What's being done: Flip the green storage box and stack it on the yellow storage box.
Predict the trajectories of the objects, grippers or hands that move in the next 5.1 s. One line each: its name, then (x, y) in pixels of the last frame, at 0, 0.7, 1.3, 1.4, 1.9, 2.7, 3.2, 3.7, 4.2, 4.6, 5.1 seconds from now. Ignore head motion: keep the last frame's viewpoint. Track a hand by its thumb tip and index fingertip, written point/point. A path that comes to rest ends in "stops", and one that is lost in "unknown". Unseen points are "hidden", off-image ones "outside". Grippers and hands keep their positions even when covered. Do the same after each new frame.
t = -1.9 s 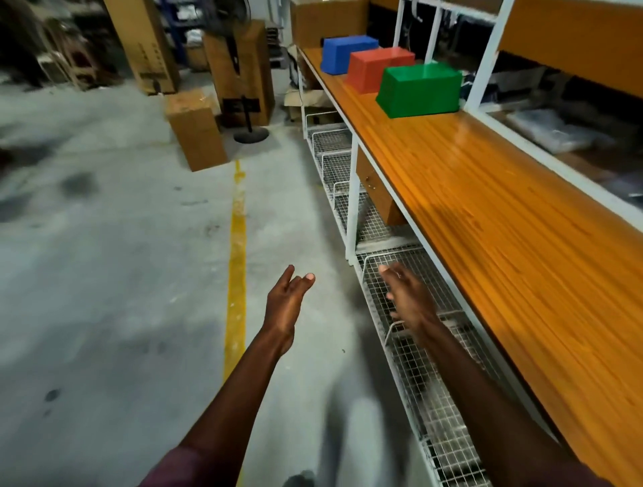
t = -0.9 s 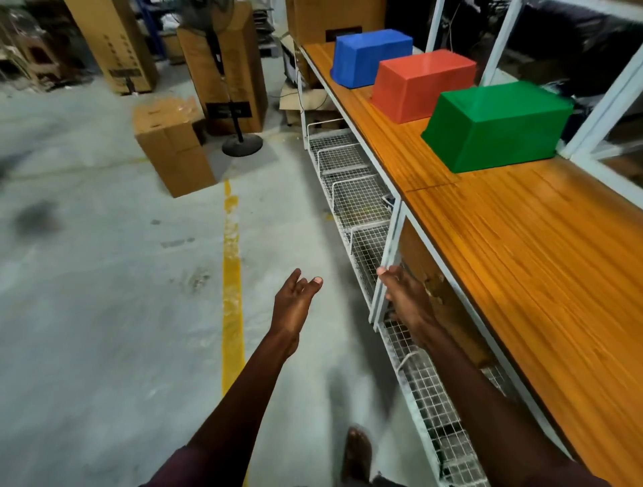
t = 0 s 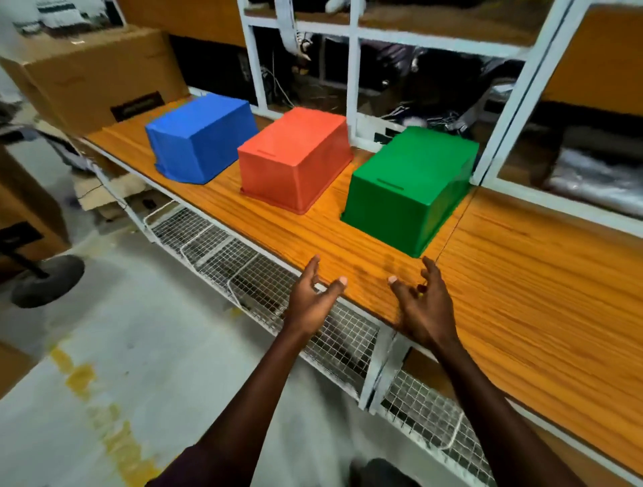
green storage box: (410, 189) (410, 189) (414, 190) (415, 191) (418, 198) (425, 189) (414, 183) (420, 190) (410, 184) (428, 181) (412, 202)
left hand: (345, 276)/(317, 249) (369, 198)/(345, 173) (371, 204)/(366, 179) (372, 205)/(367, 182) (375, 225)/(372, 207) (382, 230)/(375, 219) (388, 160)/(387, 140) (382, 177)/(380, 155) (367, 182)/(368, 167) (364, 214)/(370, 196) (368, 179)/(374, 183)
right hand: (390, 274)/(424, 253) (397, 227)/(446, 217) (393, 226)/(431, 210) (397, 228)/(435, 212) (406, 236)/(460, 210) (408, 211)/(438, 154) (395, 207)/(423, 164) (447, 210)/(421, 217) (437, 195)/(419, 229) (411, 187)/(423, 218) (370, 216)/(400, 236)

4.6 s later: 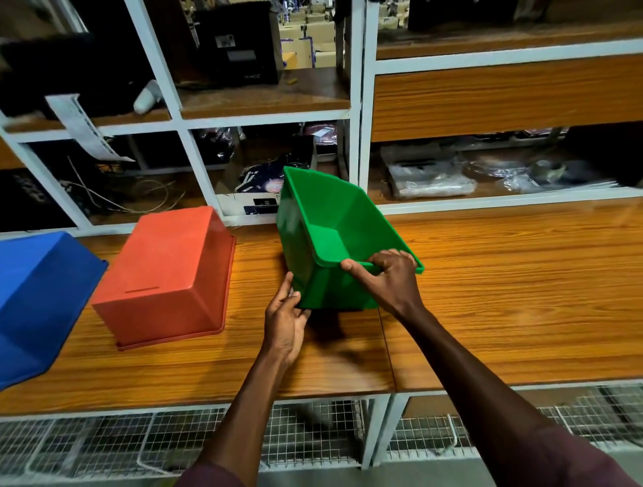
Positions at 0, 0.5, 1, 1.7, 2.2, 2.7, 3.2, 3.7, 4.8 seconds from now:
green storage box: (337, 239) (331, 262) (329, 266) (328, 267) (336, 271) (376, 271) (482, 307) outside outside
left hand: (302, 301)/(295, 278) (292, 267)/(292, 264) (294, 286)/(280, 265) (283, 263)/(295, 266) (289, 268)/(303, 271) (329, 261)/(339, 262) (430, 278)/(445, 286) (591, 328)/(607, 347) outside
right hand: (346, 260)/(367, 281) (317, 303)/(347, 302) (372, 239)/(390, 234) (383, 244)/(362, 260) (392, 259)/(369, 271) (441, 267)/(412, 276) (575, 334)/(523, 336) outside outside

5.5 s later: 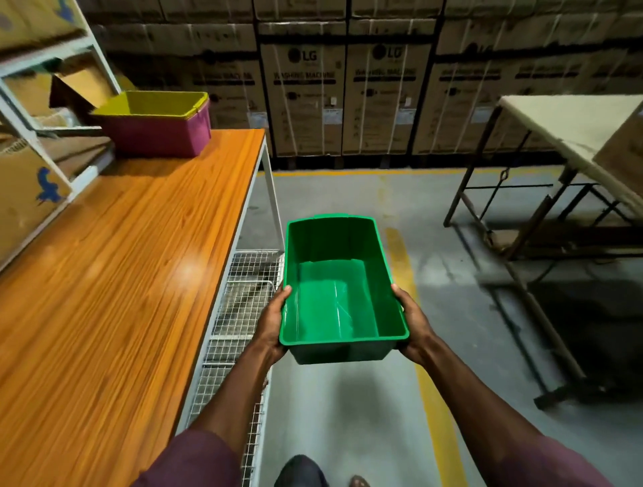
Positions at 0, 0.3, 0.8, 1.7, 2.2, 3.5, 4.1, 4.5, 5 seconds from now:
green storage box: (341, 288) (331, 234) (322, 183) (311, 112) (282, 75) (178, 38) (168, 55) (166, 62) (167, 68)
left hand: (291, 287)/(302, 289) (291, 233)/(299, 235) (288, 183)/(295, 184) (286, 116)/(292, 118) (260, 77)/(262, 82) (148, 36)/(158, 37) (142, 58)/(152, 58) (142, 69)/(151, 67) (145, 79)/(143, 80)
right hand: (388, 284)/(371, 293) (370, 229)/(355, 239) (355, 177)/(343, 188) (339, 108)/(330, 117) (306, 67)/(300, 76) (179, 30)/(183, 42) (167, 48)/(166, 63) (168, 54)/(164, 73) (171, 63)/(169, 69)

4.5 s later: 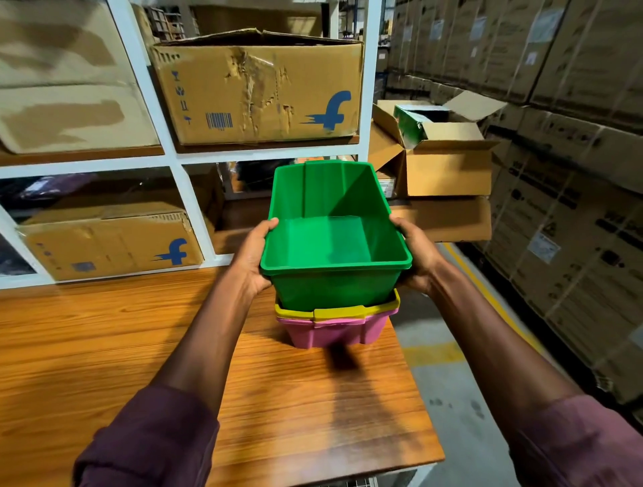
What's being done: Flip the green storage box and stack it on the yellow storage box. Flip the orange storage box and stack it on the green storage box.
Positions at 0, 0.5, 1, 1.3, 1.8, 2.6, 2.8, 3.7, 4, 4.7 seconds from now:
green storage box: (333, 233) (333, 239) (334, 249) (334, 250) (335, 251) (337, 254) (334, 259) hidden hidden hidden
left hand: (280, 224)/(295, 229) (281, 236)/(286, 234) (282, 249)/(286, 243) (284, 253)/(285, 246) (286, 255)/(291, 254) (282, 259)/(268, 255) (254, 294)/(235, 284) outside outside unknown
right hand: (387, 217)/(370, 232) (390, 227)/(378, 232) (387, 244)/(377, 247) (384, 245)/(380, 238) (386, 247)/(379, 241) (377, 240)/(383, 224) (344, 273)/(349, 242) outside outside unknown

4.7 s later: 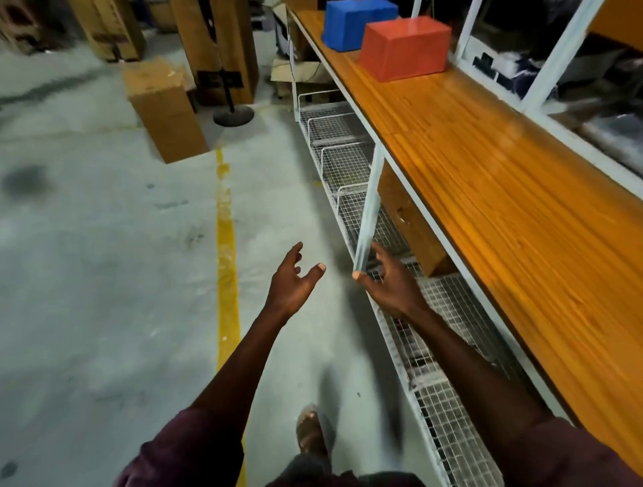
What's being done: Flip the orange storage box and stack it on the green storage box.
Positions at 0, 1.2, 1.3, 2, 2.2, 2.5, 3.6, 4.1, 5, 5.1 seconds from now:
left hand: (324, 268)/(301, 245) (301, 71)/(298, 65) (306, 63)/(305, 58) (351, 39)/(355, 32) (357, 33)/(362, 29) (367, 24)/(372, 27) (373, 26)/(381, 36) (370, 32)/(376, 38) (373, 3)/(380, 2) (373, 4)/(380, 4)
right hand: (353, 277)/(372, 245) (317, 69)/(341, 64) (323, 64)/(347, 60) (360, 50)/(387, 58) (365, 38)/(391, 55) (375, 29)/(398, 51) outside/(405, 7) (369, 0)/(397, 3) (389, 39)/(384, 49) (388, 39)/(381, 46)

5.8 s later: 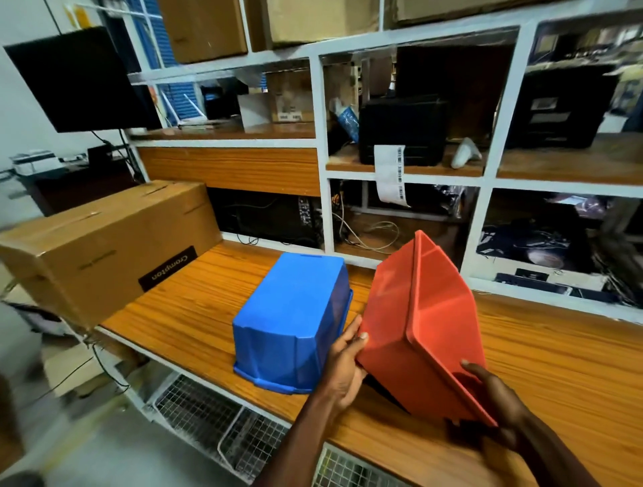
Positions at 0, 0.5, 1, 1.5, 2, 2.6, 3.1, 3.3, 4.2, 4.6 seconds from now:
orange storage box: (423, 326) (415, 338) (412, 338) (414, 342) (445, 371) (584, 479) outside outside hidden hidden
left hand: (371, 340)/(368, 321) (356, 322)/(377, 333) (367, 333)/(373, 338) (364, 339)/(372, 341) (385, 363)/(393, 360) (476, 436)/(487, 436) outside outside unknown
right hand: (457, 367)/(447, 387) (460, 353)/(446, 367) (475, 337)/(451, 351) (477, 348)/(447, 361) (529, 398)/(494, 402) outside outside unknown

